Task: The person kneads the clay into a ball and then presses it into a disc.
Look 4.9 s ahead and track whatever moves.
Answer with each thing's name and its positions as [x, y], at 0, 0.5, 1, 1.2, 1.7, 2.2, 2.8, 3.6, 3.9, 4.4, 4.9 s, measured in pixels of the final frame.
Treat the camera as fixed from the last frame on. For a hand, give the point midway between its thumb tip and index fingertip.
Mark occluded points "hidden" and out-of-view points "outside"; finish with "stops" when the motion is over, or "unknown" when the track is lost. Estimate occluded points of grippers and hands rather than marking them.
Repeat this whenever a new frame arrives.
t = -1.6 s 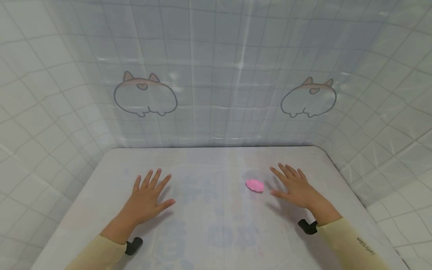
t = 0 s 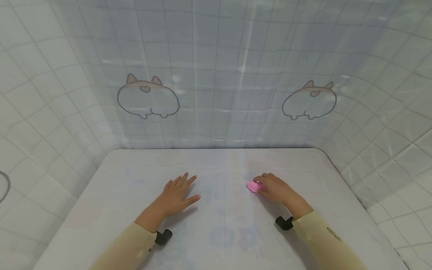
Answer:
pink modeling clay: [254, 186] [254, 175] [242, 168] [236, 168] [226, 171] [218, 178] [214, 180] [219, 183] [217, 183] [222, 184] [223, 184]
left hand: [191, 188] [199, 182] [205, 172] [207, 168] [207, 163] [204, 161] [201, 159] [203, 159] [204, 155] [210, 157] [210, 158]
right hand: [252, 188] [250, 178] [237, 171] [231, 171] [220, 174] [212, 181] [214, 173] [225, 155] [219, 159] [226, 157] [225, 153]

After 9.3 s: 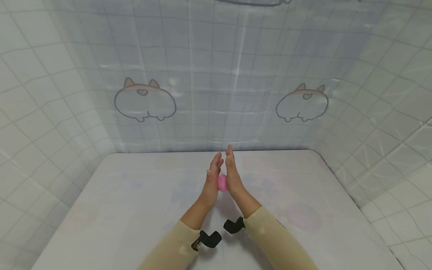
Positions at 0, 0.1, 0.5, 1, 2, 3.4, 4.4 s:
right hand: [223, 150] [222, 152] [217, 157] [218, 156] [225, 148] [230, 154] [216, 158]

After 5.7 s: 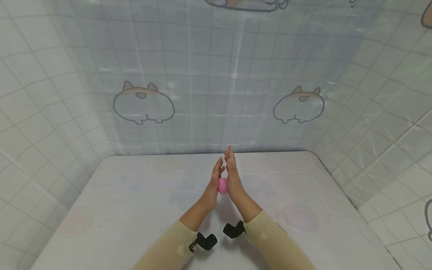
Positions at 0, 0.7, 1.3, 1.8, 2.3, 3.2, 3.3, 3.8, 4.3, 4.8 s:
pink modeling clay: [223, 185] [216, 185] [220, 185] [224, 186] [217, 186] [220, 187] [220, 188] [216, 188] [219, 192] [225, 194]
left hand: [212, 165] [202, 159] [210, 162] [215, 170] [204, 163] [210, 166] [210, 167] [201, 162] [206, 165] [216, 174]
right hand: [224, 152] [213, 162] [222, 160] [227, 154] [214, 161] [220, 156] [220, 155] [212, 163] [217, 170] [224, 161]

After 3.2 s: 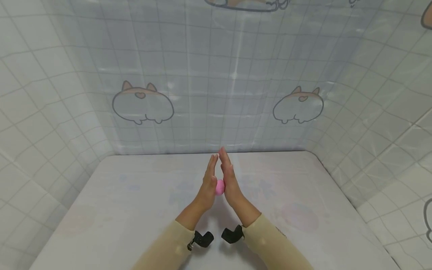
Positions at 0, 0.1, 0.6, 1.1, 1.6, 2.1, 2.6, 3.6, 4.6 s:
left hand: [209, 165] [209, 166] [200, 161] [205, 164] [216, 174] [205, 164] [208, 164] [199, 164] [209, 169]
right hand: [220, 156] [220, 154] [211, 162] [217, 169] [224, 160] [213, 163] [219, 158] [209, 165] [218, 160]

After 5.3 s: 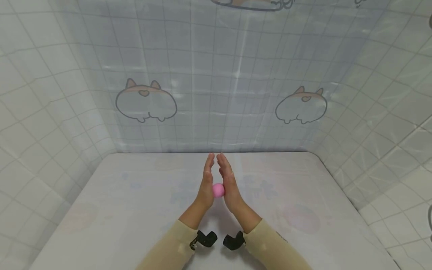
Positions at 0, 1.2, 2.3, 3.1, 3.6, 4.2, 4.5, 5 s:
left hand: [205, 163] [207, 164] [217, 172] [206, 164] [213, 169] [204, 164] [199, 162] [205, 165]
right hand: [220, 162] [213, 166] [221, 158] [220, 160] [223, 154] [213, 161] [208, 168] [214, 166]

